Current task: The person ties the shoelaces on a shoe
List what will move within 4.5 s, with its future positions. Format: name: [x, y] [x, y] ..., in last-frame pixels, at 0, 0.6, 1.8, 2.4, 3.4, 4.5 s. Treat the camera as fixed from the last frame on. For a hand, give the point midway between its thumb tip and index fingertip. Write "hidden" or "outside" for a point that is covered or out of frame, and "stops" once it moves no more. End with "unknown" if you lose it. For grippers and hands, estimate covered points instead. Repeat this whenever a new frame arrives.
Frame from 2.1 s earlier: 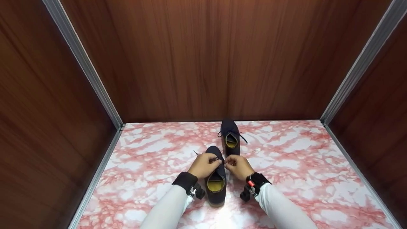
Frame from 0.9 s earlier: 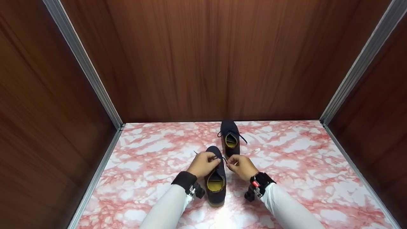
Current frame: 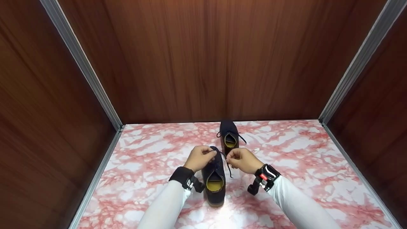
dark shoelace: [218, 156] [217, 155] [213, 157] [209, 163] [208, 166] [207, 166]
left hand: [219, 152] [216, 150] [213, 151] [208, 159] [207, 167] [207, 167]
right hand: [231, 159] [226, 149] [219, 150] [218, 161] [222, 157] [217, 154]

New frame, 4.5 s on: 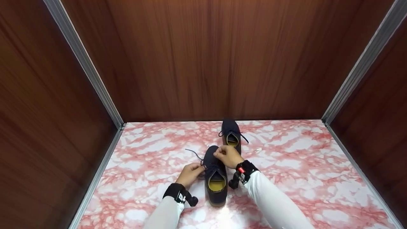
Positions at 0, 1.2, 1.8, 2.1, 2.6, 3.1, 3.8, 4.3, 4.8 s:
left hand: [209, 167] [208, 157] [203, 149] [201, 148] [194, 153] [188, 157] [186, 161] stops
right hand: [219, 153] [230, 147] [242, 142] [249, 140] [257, 142] [263, 146] [268, 153] [267, 158] [266, 159]

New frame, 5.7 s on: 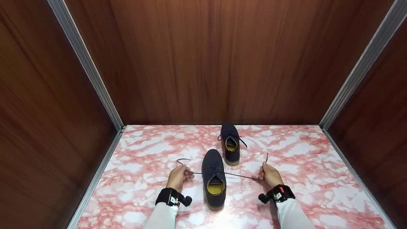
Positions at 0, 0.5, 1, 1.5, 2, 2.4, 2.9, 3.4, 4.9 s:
dark shoelace: [215, 172] [215, 172] [215, 172] [215, 172] [215, 172] [214, 171] [214, 171] [214, 170] [209, 162]
left hand: [191, 165] [194, 167] [197, 166] [196, 165] [196, 161] [196, 160] [199, 161] [203, 164] [207, 164]
right hand: [265, 164] [264, 165] [261, 164] [257, 165] [256, 161] [254, 163] [253, 154] [244, 148] [222, 155]

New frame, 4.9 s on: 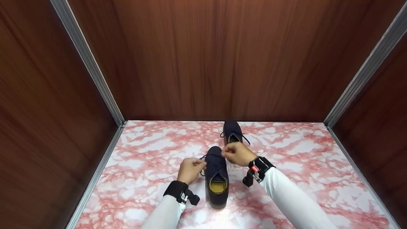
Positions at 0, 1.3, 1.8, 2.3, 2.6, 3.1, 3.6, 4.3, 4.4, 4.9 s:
dark shoelace: [212, 160] [208, 159] [209, 159] [209, 160] [210, 160] [212, 162] [215, 166] stops
left hand: [209, 161] [197, 156] [199, 161] [198, 167] [197, 165] [198, 163] [209, 167] [218, 172] [215, 169] [211, 158]
right hand: [225, 153] [219, 169] [221, 169] [222, 165] [223, 164] [226, 162] [228, 159] stops

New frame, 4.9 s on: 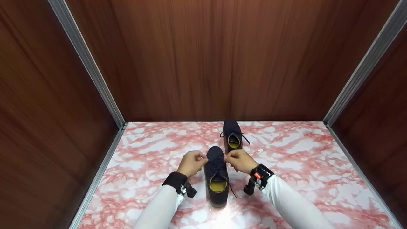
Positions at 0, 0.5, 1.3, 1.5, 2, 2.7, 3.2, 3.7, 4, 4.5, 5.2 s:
left hand: [211, 158] [218, 155] [217, 156] [216, 156] [214, 157] [215, 160] [212, 162] [217, 164] stops
right hand: [228, 159] [227, 159] [229, 158] [230, 163] [225, 175] [231, 174] [228, 176] [230, 172] [229, 171] [228, 168] [224, 160]

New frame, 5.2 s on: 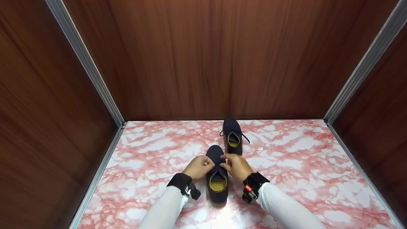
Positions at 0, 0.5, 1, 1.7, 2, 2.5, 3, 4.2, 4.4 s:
right hand: [224, 159] [224, 162] [224, 163] [225, 166] [226, 166] [226, 165] [226, 166] [229, 170] [226, 172]

